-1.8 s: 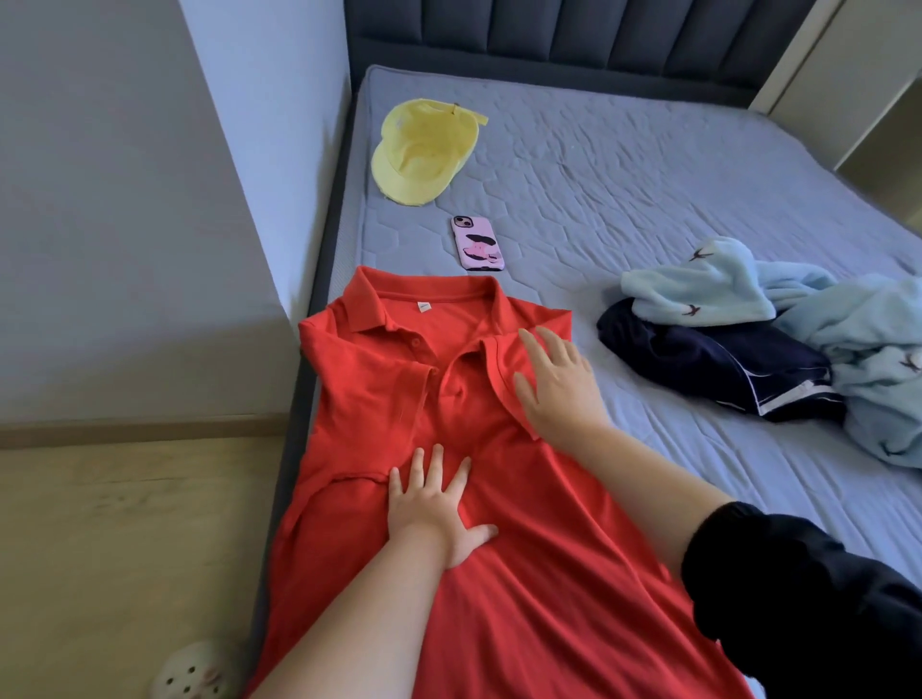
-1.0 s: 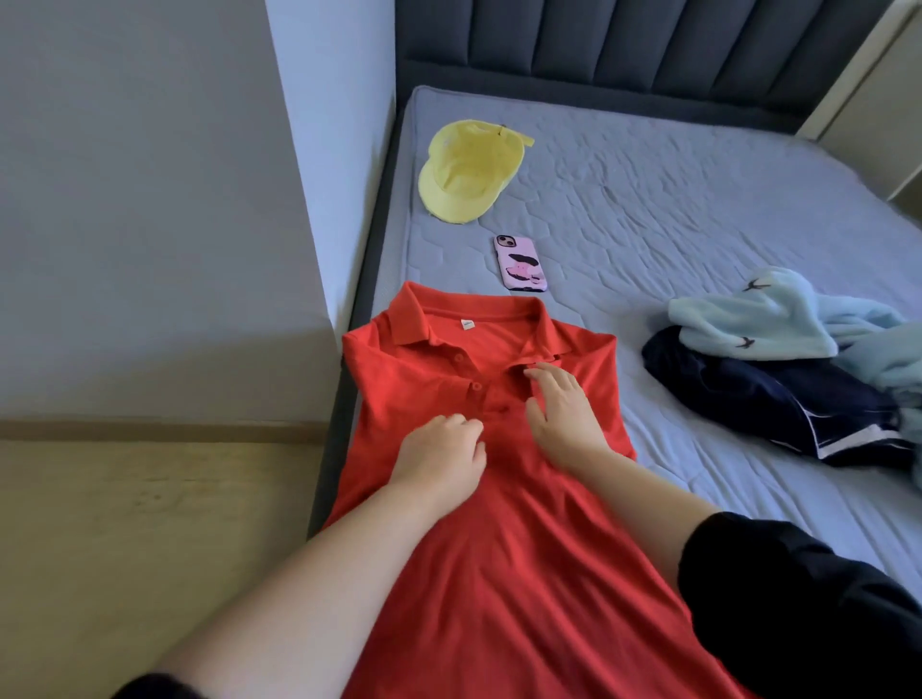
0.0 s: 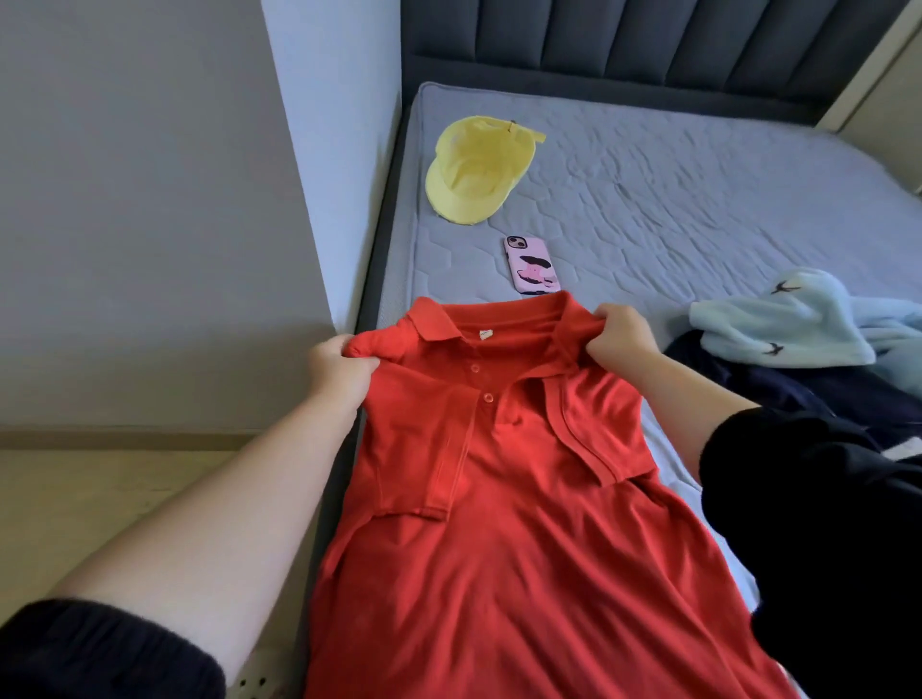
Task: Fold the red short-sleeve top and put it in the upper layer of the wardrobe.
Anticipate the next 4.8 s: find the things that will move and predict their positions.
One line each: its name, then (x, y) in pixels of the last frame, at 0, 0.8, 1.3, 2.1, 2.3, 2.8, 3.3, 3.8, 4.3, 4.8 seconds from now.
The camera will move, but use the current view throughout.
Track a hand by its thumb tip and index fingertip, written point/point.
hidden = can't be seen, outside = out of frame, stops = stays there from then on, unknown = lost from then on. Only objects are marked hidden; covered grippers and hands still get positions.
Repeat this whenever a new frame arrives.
red short-sleeve polo shirt: (511, 504) (578, 666) (575, 661) (552, 637) (554, 641) (550, 635) (542, 599) (549, 482) (547, 544) (536, 538)
left hand: (375, 365)/(375, 345) (467, 577)/(491, 524) (522, 580)/(505, 555) (400, 498)/(370, 520) (390, 479)/(395, 496) (428, 480)/(409, 412) (405, 444)/(409, 431) (401, 348)/(417, 327) (383, 607)/(397, 615) (415, 629)/(408, 602)
right hand: (601, 344)/(590, 335) (645, 513)/(640, 498) (667, 553)/(648, 540) (680, 465)/(666, 465) (674, 481)/(642, 473) (636, 464)/(639, 408) (628, 434)/(620, 430) (694, 343)/(683, 329) (692, 616)/(679, 610) (678, 618)/(652, 580)

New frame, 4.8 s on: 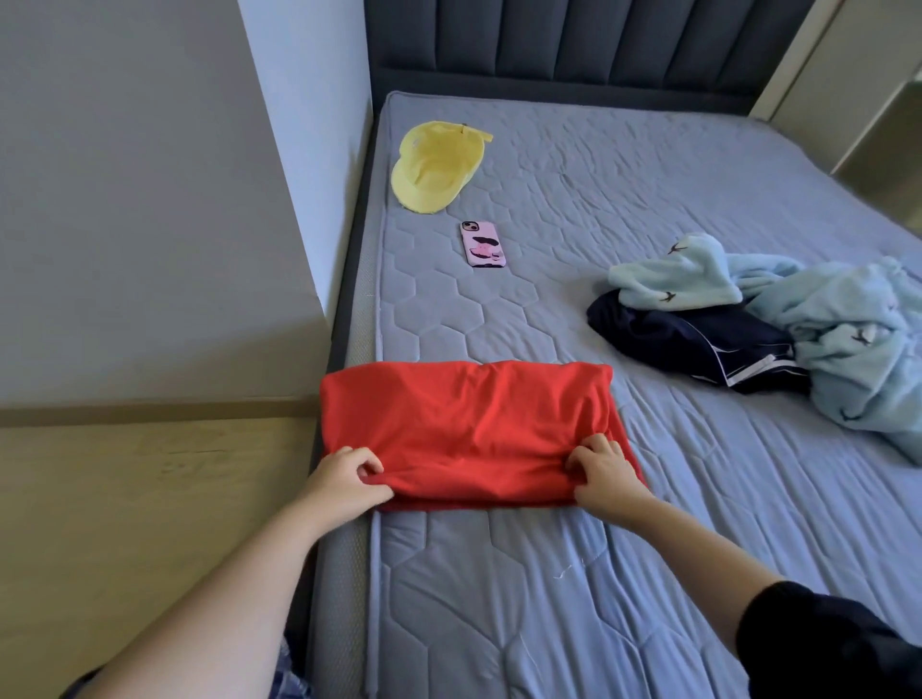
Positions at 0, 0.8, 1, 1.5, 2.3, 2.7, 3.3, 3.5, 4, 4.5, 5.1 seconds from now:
red short-sleeve polo shirt: (475, 435) (476, 433) (480, 428) (474, 435) (480, 453) (487, 451) (499, 440) (507, 430) (455, 438) (435, 447) (426, 447)
left hand: (386, 495)/(380, 478) (377, 427)/(369, 441) (368, 450)/(358, 438) (361, 436)/(345, 443) (407, 432)/(394, 399) (362, 432)/(332, 439) (500, 468)/(500, 422) (533, 490)/(532, 450) (411, 459)/(413, 429) (410, 414)/(386, 409) (354, 450)/(339, 443)
right hand: (582, 486)/(567, 466) (575, 430)/(587, 429) (601, 414)/(603, 397) (588, 429)/(602, 439) (547, 415)/(561, 388) (605, 426)/(619, 449) (620, 431)/(634, 435) (652, 401)/(668, 399) (497, 366)/(507, 365) (484, 403)/(506, 392) (465, 419)/(478, 431)

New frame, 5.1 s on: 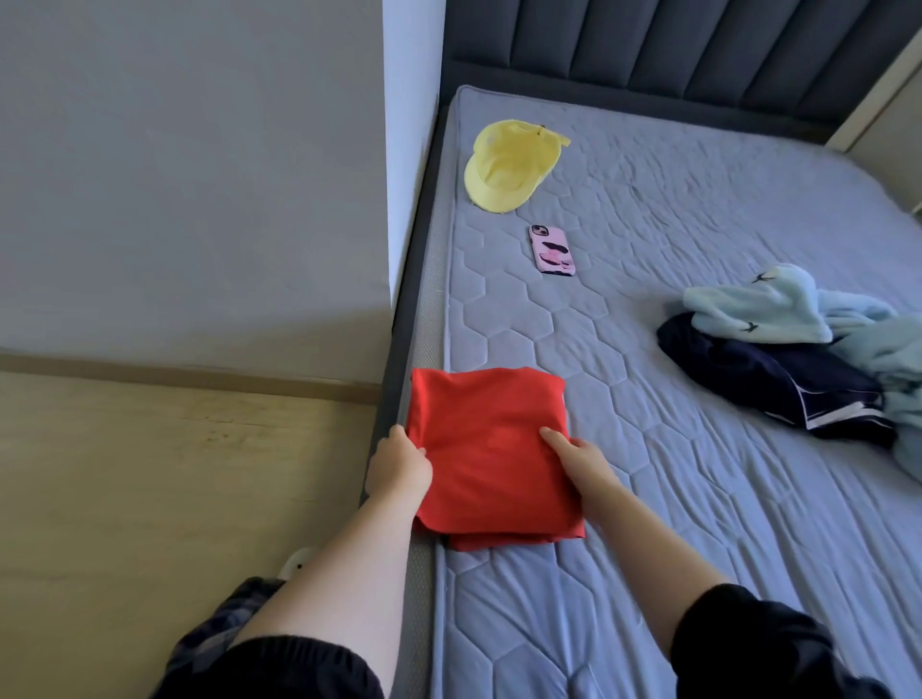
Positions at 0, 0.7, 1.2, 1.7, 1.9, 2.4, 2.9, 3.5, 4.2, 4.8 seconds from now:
red short-sleeve polo shirt: (490, 454) (445, 428) outside hidden hidden hidden hidden hidden hidden hidden
left hand: (417, 448)/(400, 438) (395, 405)/(396, 415) outside unknown
right hand: (536, 430)/(543, 444) (493, 425)/(491, 423) outside/(4, 362) outside unknown

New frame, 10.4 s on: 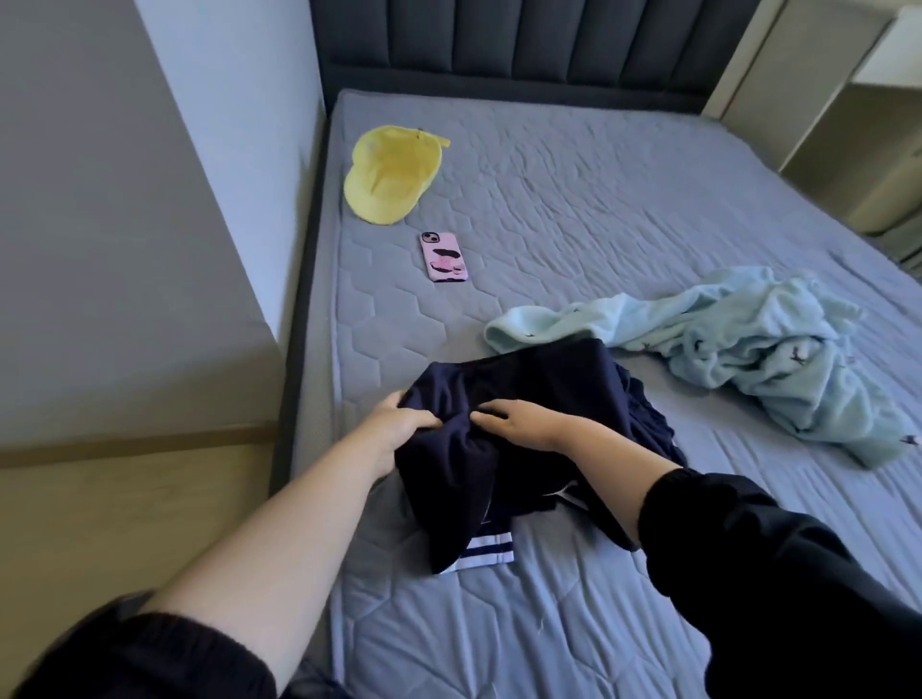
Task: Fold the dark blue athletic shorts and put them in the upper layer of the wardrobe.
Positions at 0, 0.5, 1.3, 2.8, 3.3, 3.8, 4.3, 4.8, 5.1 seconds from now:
dark blue athletic pants with white stripes: (526, 440) (476, 442) (407, 392) (402, 428) (400, 433) (190, 243) hidden hidden hidden
left hand: (439, 428)/(430, 402) (325, 414)/(334, 373) (312, 429)/(280, 402) (323, 421)/(326, 403) (385, 437)/(380, 368) outside unknown
right hand: (469, 417)/(480, 410) (538, 442)/(596, 383) (461, 357)/(476, 315) (492, 448)/(465, 383) (415, 383)/(414, 370) outside unknown

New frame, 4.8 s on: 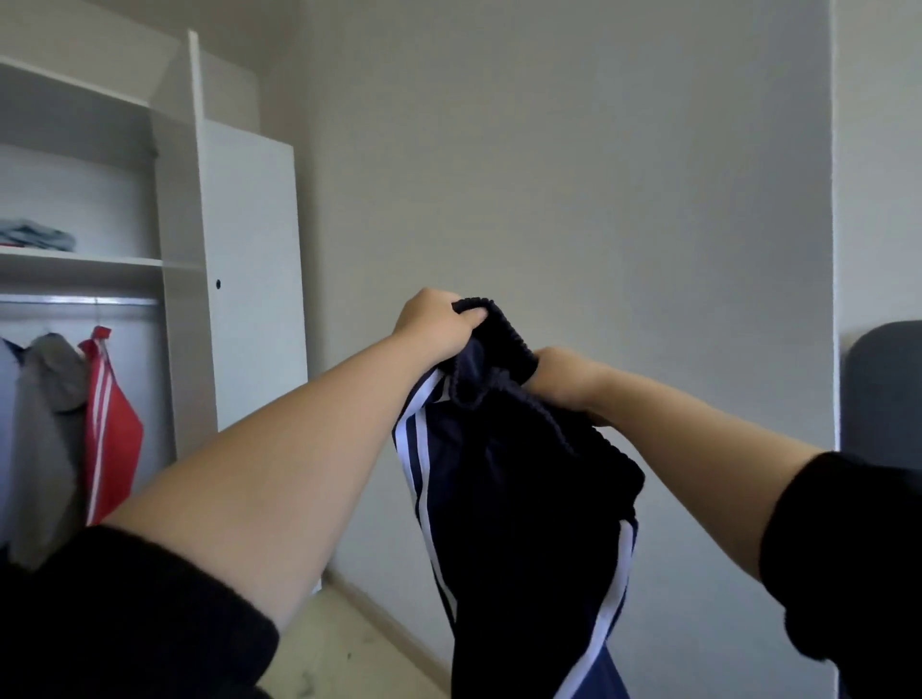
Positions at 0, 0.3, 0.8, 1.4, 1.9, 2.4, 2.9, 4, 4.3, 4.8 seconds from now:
dark blue athletic pants with white stripes: (526, 512) (514, 496) (459, 442) (456, 511) (514, 550) (562, 579) (579, 570) (591, 584) (602, 594) (594, 593)
left hand: (477, 312)/(459, 332) (388, 324)/(416, 322) (277, 280)/(309, 273) (350, 396)/(369, 399) (417, 387)/(431, 396) (458, 443)/(488, 411) (459, 393)/(480, 397) (551, 455)/(542, 453) (569, 442)/(569, 412) (572, 411)/(560, 399)
right hand: (509, 392)/(509, 397) (609, 344)/(599, 350) (583, 276)/(568, 274) (578, 366)/(555, 371) (645, 388)/(631, 393) (661, 404)/(629, 433) (656, 429)/(640, 414) (597, 434)/(602, 425) (609, 418)/(621, 420) (623, 387)/(619, 399)

